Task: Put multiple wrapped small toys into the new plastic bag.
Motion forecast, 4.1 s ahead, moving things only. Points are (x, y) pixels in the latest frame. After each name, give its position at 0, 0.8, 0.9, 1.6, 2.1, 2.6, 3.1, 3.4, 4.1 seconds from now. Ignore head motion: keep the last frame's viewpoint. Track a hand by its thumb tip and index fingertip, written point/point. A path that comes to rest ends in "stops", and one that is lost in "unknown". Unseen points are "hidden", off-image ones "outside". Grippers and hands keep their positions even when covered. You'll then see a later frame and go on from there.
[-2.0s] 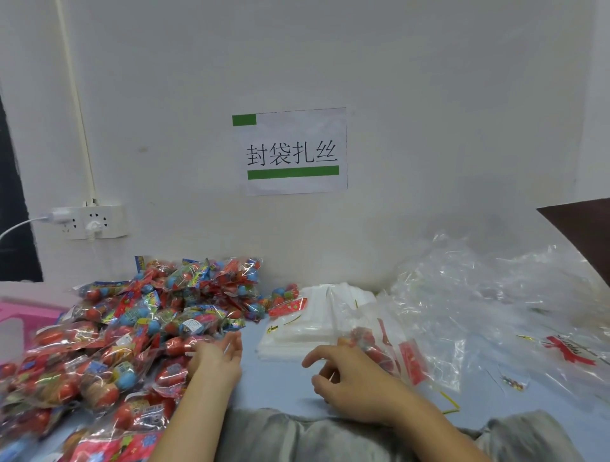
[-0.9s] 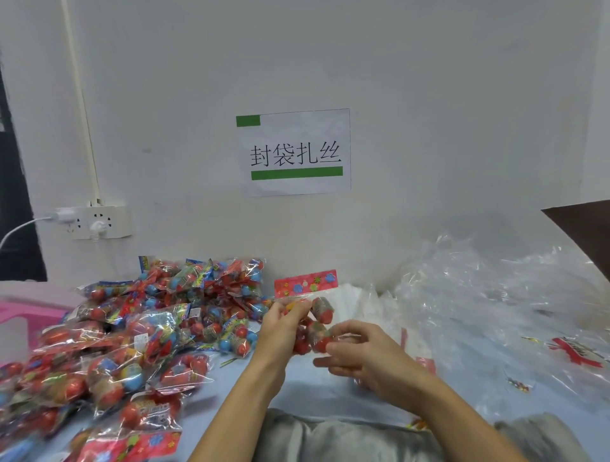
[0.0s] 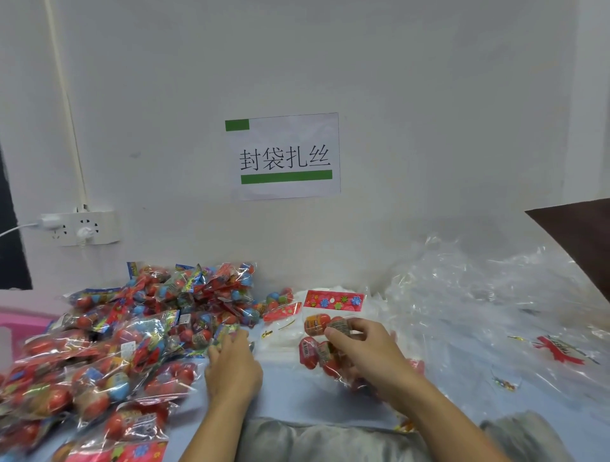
toy egg packet with red header: (327, 331) (347, 320) (338, 317) (330, 323) (323, 322) (315, 322) (321, 317) (332, 317) (331, 321)
toy egg packet with blue header: (229, 335) (291, 309) (307, 314) (302, 315) (305, 315) (298, 313) (306, 318) (317, 321) (320, 324)
left hand: (246, 356)/(244, 330) (279, 302)/(290, 302) (295, 303)/(305, 307) (296, 296)/(297, 304) (302, 298)/(296, 298) (288, 298)/(284, 301) (300, 304)/(297, 298) (315, 306)/(309, 295) (310, 295)/(310, 300)
right hand: (326, 323)/(328, 323) (338, 317)/(341, 309) (329, 321)/(329, 310) (335, 308)/(337, 290) (336, 313)/(341, 317) (327, 327)/(326, 337) (328, 305)/(334, 305) (326, 310)/(327, 318) (321, 304)/(326, 317)

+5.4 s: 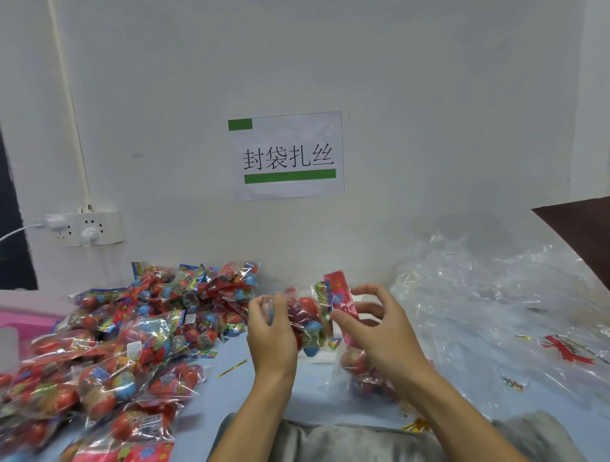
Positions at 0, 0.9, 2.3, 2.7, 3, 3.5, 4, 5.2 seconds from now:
toy egg packet with red header: (329, 310) (322, 340) (331, 336) (382, 289) (384, 286) (392, 289) (379, 302) hidden
toy egg packet with blue header: (303, 321) (328, 323) (338, 320) (394, 280) (397, 277) (407, 282) (393, 289) (357, 324)
clear plastic bag holding toy packets: (376, 373) (376, 373) (376, 373) (376, 373) (378, 371) (314, 361) (314, 356) (287, 350)
left hand: (276, 292)/(282, 301) (309, 291)/(311, 308) (338, 311)/(338, 300) (358, 346)/(335, 314) (330, 352)/(329, 344) (274, 320)/(266, 292) (316, 320)/(317, 325) (356, 306)/(357, 314)
right hand: (330, 309)/(347, 293) (353, 308)/(350, 315) (336, 312)/(333, 305) (397, 268)/(388, 278) (403, 264)/(393, 276) (410, 268)/(401, 280) (393, 274)/(379, 284) (331, 312)/(342, 333)

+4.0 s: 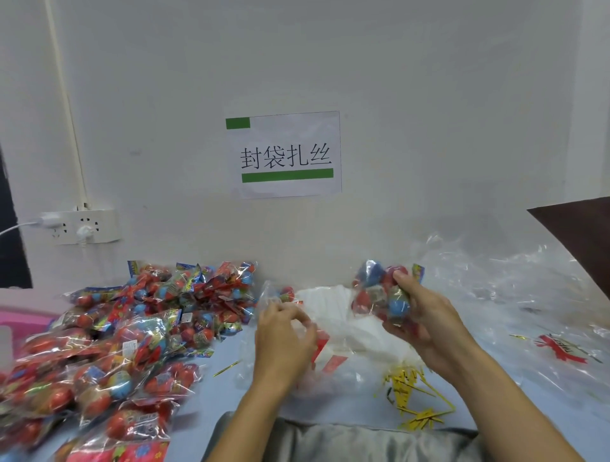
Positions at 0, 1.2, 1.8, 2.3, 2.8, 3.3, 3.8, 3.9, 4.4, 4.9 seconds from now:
toy egg packet with red header: (376, 301) hidden (342, 354) (340, 356) (339, 358) (338, 360) (344, 364) (343, 365) (340, 356) (340, 360)
toy egg packet with blue header: (389, 289) (354, 323) (344, 329) (351, 329) (341, 332) (334, 329) (337, 335) (336, 333) (334, 327) (334, 327)
clear plastic bag holding toy packets: (310, 354) (277, 348) (274, 342) (295, 333) (338, 349) (340, 352) (348, 357) (349, 358) (344, 350) (345, 352)
left hand: (313, 319)/(313, 324) (352, 305)/(353, 314) (333, 303)/(342, 299) (349, 307)/(360, 297) (336, 295)/(344, 291) (298, 304)/(306, 307) (326, 315)/(309, 291) (334, 316)/(311, 282) (306, 319)/(311, 309) (315, 330)/(317, 313)
right hand: (389, 273)/(376, 284) (328, 311)/(338, 332) (329, 306)/(311, 319) (336, 314)/(320, 321) (330, 314)/(321, 329) (344, 306)/(350, 337) (331, 319)/(350, 347) (333, 314)/(345, 340) (352, 323)/(363, 343) (360, 334)/(362, 346)

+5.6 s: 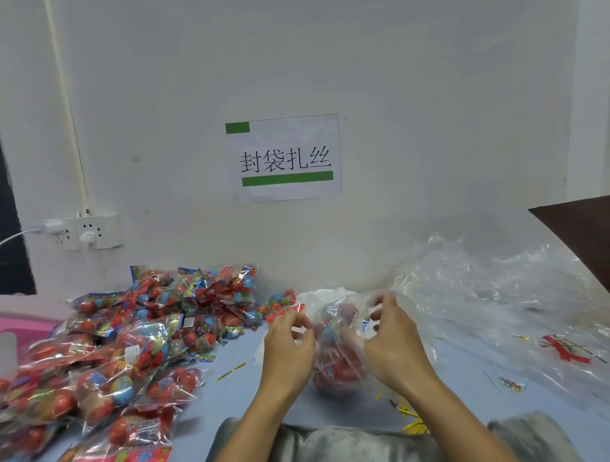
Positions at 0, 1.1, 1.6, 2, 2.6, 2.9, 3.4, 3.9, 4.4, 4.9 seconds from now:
toy egg packet with blue header: (334, 326) (333, 331) (329, 333) (323, 333) (320, 330) (331, 326) (328, 333) (334, 330) (330, 331) (323, 336)
clear plastic bag holding toy packets: (341, 351) (347, 354) (348, 354) (345, 353) (344, 355) (346, 358) (352, 363) (357, 365) (356, 365) (348, 364)
left hand: (312, 325)/(314, 329) (314, 329)/(320, 331) (316, 326)/(324, 329) (301, 330)/(302, 333) (289, 334)/(287, 341) (302, 339)/(310, 341) (309, 318)/(313, 331) (321, 322)/(319, 312) (310, 329)/(310, 326) (300, 330)/(308, 329)
right hand: (344, 325)/(363, 307) (342, 331)/(339, 324) (327, 345)/(324, 318) (338, 341)/(333, 349) (344, 343)/(330, 342) (360, 339)/(340, 343) (357, 334)/(343, 342) (352, 339)/(331, 343) (332, 350)/(318, 347) (347, 320)/(332, 317)

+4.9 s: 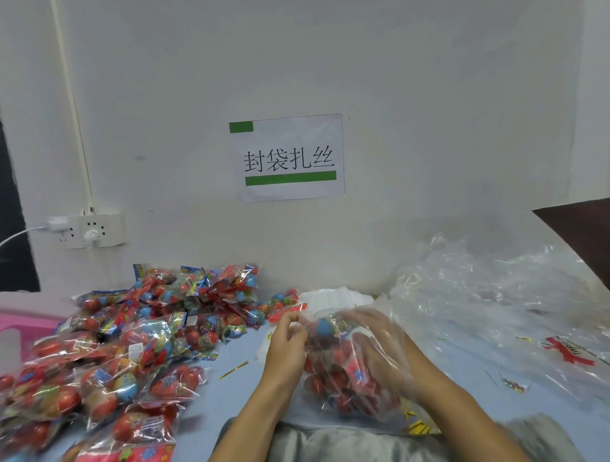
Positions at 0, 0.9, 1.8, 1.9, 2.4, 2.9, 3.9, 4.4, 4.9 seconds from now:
toy egg packet with blue header: (326, 335) (332, 333) (325, 345) (322, 346) hidden hidden (306, 365) (316, 366) (314, 371)
clear plastic bag holding toy packets: (351, 364) (358, 368) (349, 365) (346, 366) (332, 353) (320, 350) (334, 341) (345, 354) (339, 359)
left hand: (303, 329)/(311, 329) (350, 350)/(315, 309) (320, 311)/(328, 311) (320, 309)/(328, 307) (305, 314)/(311, 317) (278, 322)/(274, 300) (283, 284)/(290, 295) (307, 310)/(315, 317) (331, 308)/(321, 308)
right hand: (351, 320)/(336, 317) (355, 320)/(354, 329) (347, 335)/(339, 335) (346, 332)/(335, 338) (361, 313)/(342, 301) (374, 341)/(360, 332) (395, 284)/(388, 291) (382, 312)/(383, 297) (330, 337)/(339, 323)

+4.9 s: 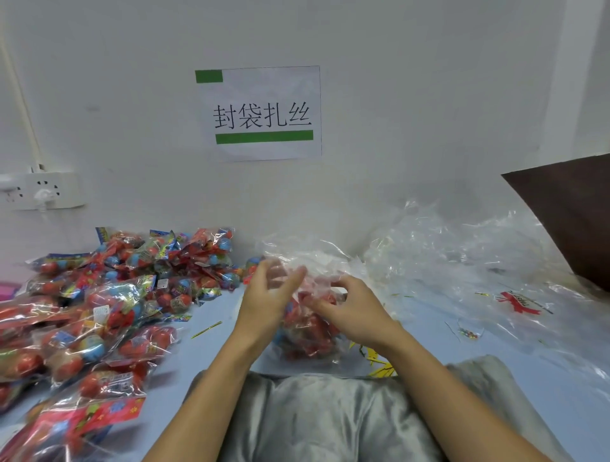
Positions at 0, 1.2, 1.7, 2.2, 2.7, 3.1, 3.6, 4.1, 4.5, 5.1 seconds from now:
toy egg packet with blue header: (286, 326) (297, 304) (293, 297) (302, 302) (304, 304) (300, 302) (301, 303) (294, 303) (293, 301) (296, 315)
clear plastic bag holding toy packets: (310, 314) (323, 304) (318, 290) (328, 297) (327, 297) (323, 295) (323, 298) (323, 295) (323, 292) (329, 304)
left hand: (303, 265)/(294, 266) (331, 332)/(305, 278) (328, 325)/(298, 268) (331, 332)/(308, 272) (333, 324)/(312, 268) (323, 326)/(307, 271) (323, 325)/(306, 269) (318, 327)/(297, 269) (332, 323)/(294, 263) (320, 349)/(303, 294)
right hand: (302, 294)/(311, 281) (348, 263)/(348, 268) (350, 210)/(330, 210) (351, 281)/(364, 282) (350, 274)/(351, 285) (344, 270)/(353, 283) (337, 276)/(343, 285) (362, 253)/(349, 249) (353, 230)/(337, 229) (353, 257)/(338, 263)

